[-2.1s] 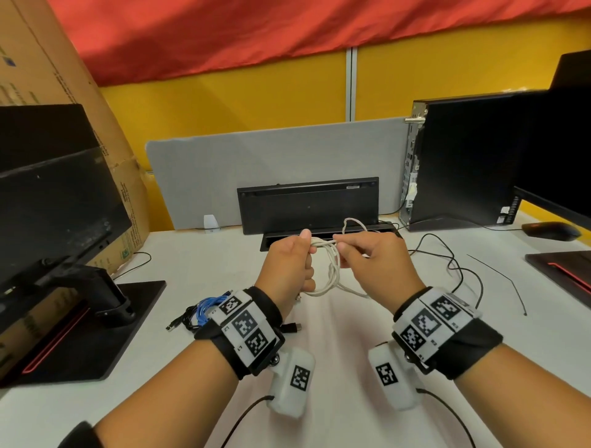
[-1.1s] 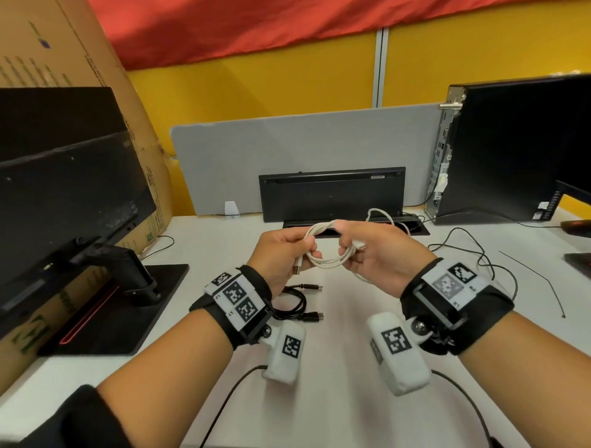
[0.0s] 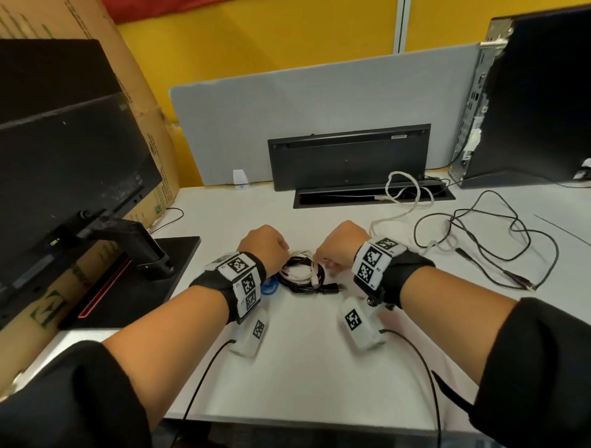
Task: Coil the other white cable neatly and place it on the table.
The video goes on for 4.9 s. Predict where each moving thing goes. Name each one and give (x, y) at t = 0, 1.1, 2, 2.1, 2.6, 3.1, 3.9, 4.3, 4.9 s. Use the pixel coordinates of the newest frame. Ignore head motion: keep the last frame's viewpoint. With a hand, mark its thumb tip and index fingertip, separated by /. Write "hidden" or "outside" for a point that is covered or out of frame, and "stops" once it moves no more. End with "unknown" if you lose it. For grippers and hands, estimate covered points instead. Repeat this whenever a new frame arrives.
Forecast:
off-white network cable: (404, 196) (437, 187) (476, 79) (479, 80) (382, 157) (429, 90) (439, 114) (455, 68) (430, 121)
left hand: (284, 251)/(289, 249) (423, 226)/(422, 222) (373, 99)/(357, 125) (354, 97)/(338, 122) (391, 91)/(373, 118) (384, 92)/(371, 126) (317, 133)/(303, 154) (339, 126)/(329, 152) (405, 133)/(423, 139)
right hand: (313, 258)/(323, 260) (421, 233)/(419, 238) (558, 83)/(554, 106) outside/(581, 106) (467, 103)/(458, 75) (443, 83)/(446, 109) (527, 103)/(534, 126) (465, 123)/(470, 97) (423, 134)/(407, 147)

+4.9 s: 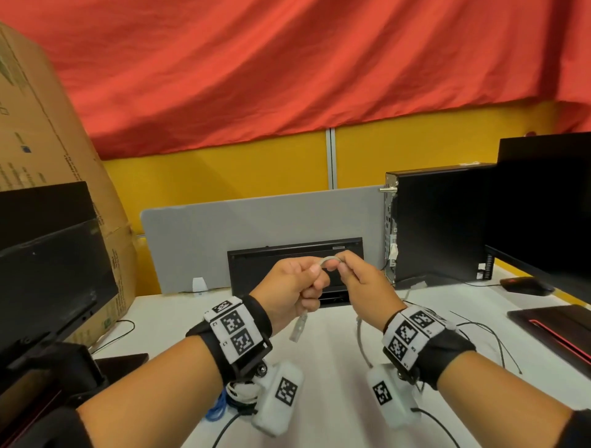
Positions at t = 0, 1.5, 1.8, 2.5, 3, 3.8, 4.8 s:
off-white network cable: (332, 260) (317, 269) (306, 309) (308, 323) (333, 311) (323, 292) (324, 323)
left hand: (321, 264)/(337, 266) (312, 268)/(338, 273) (303, 261)/(321, 269) (304, 279)/(314, 270) (312, 308)/(316, 315) (309, 273)/(328, 283) (322, 306)/(328, 286)
right hand: (338, 262)/(328, 271) (327, 270)/(324, 278) (323, 317)/(319, 315) (349, 330)/(338, 330) (367, 291)/(355, 294) (361, 290)/(363, 294) (345, 324)/(365, 334)

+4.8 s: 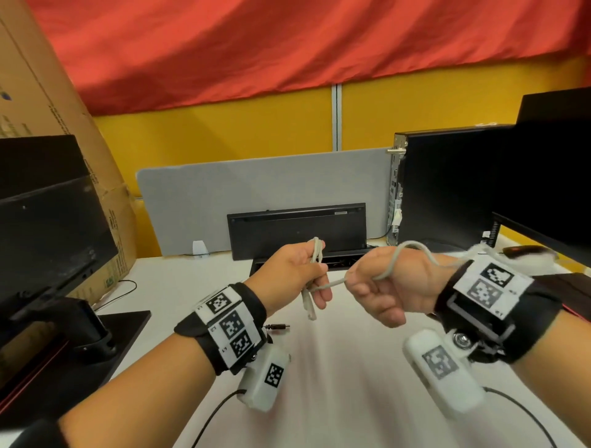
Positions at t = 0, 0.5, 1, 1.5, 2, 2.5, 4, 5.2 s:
off-white network cable: (325, 281) (323, 262) (320, 262) (316, 288) (312, 294) (305, 259) (287, 243) (288, 244)
left hand: (323, 265)/(330, 246) (304, 226)/(341, 257) (301, 234)/(313, 271) (313, 244)/(310, 282) (301, 261)/(314, 275) (295, 231)/(303, 250) (271, 219)/(278, 239) (271, 222)/(282, 238)
right hand: (347, 282)/(367, 290) (334, 245)/(310, 230) (322, 263)/(316, 220) (327, 266)/(320, 274) (299, 298)/(298, 264) (307, 229)/(290, 231) (309, 225)/(296, 234) (288, 252)/(286, 243)

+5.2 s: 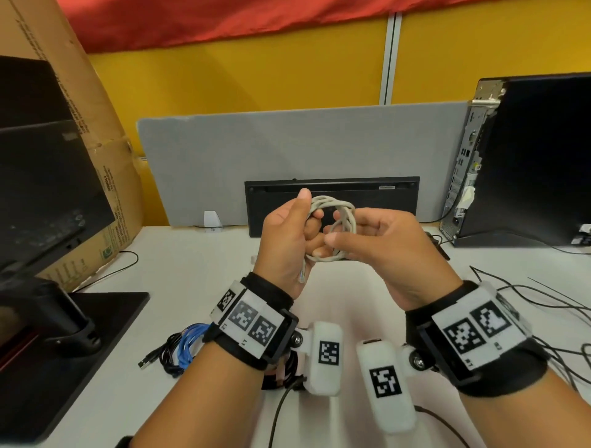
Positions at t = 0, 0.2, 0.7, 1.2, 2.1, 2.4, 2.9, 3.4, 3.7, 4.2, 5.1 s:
off-white network cable: (331, 227) (345, 237) (349, 231) (347, 227) (325, 216) (333, 224) (325, 228) (321, 222) (307, 220) (332, 207) (345, 214)
left hand: (306, 193)/(322, 217) (326, 197)/(345, 223) (330, 205)/(347, 220) (325, 196)/(334, 220) (304, 192)/(316, 204) (316, 200)/(328, 217) (305, 198)/(314, 214) (299, 191)/(308, 207) (273, 193)/(287, 214) (298, 185)/(315, 201) (328, 211)/(342, 218)
right hand: (330, 239)/(327, 225) (348, 245)/(336, 231) (346, 240)/(341, 209) (338, 235)/(348, 174) (316, 245)/(309, 246) (327, 234)/(322, 253) (349, 217)/(351, 243) (360, 195)/(347, 218) (343, 228)/(326, 236) (356, 215)/(351, 211) (362, 218)/(363, 206)

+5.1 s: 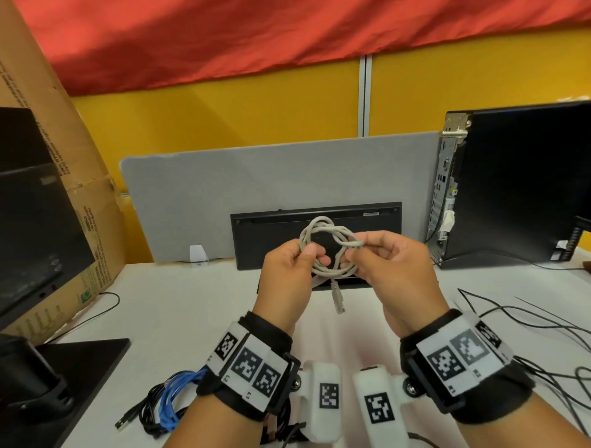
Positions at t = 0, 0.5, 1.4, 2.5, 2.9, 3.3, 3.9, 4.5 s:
off-white network cable: (330, 248) (324, 251) (322, 249) (315, 266) (319, 262) (316, 267) (318, 265) (333, 243)
left hand: (313, 246)/(328, 252) (306, 248)/(320, 255) (304, 247)/(318, 247) (297, 251)/(310, 265) (299, 244)/(314, 259) (300, 252)/(314, 263) (303, 252)/(314, 263) (326, 243)/(340, 235)
right hand: (348, 251)/(347, 239) (341, 260)/(346, 232) (339, 255)/(337, 223) (332, 277)/(328, 275) (342, 259)/(333, 261) (338, 278)/(336, 282) (329, 274)/(342, 288) (355, 235)/(340, 259)

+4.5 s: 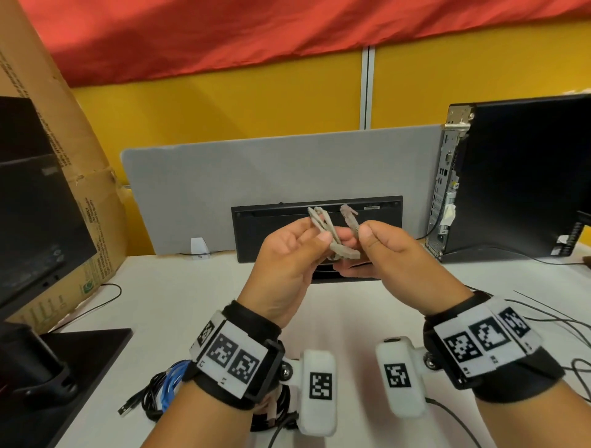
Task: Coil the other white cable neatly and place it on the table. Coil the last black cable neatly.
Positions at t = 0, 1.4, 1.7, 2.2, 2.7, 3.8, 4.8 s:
off-white network cable: (333, 235) (355, 271) (356, 298) (349, 267) (340, 276) (278, 393) (278, 393)
thin black cable: (552, 333) (552, 333) (552, 333) (552, 333) (552, 333) (552, 333) (518, 335)
left hand: (326, 234)/(341, 227) (352, 264)/(365, 259) (355, 266)/(359, 285) (328, 235)/(341, 255) (328, 250)/(336, 260) (288, 334)/(265, 316) (532, 309)/(525, 329)
right hand: (355, 227)/(340, 250) (344, 225)/(349, 243) (335, 230)/(339, 257) (359, 229)/(344, 230) (345, 261)/(335, 249) (338, 354)/(328, 349) (523, 302)/(527, 309)

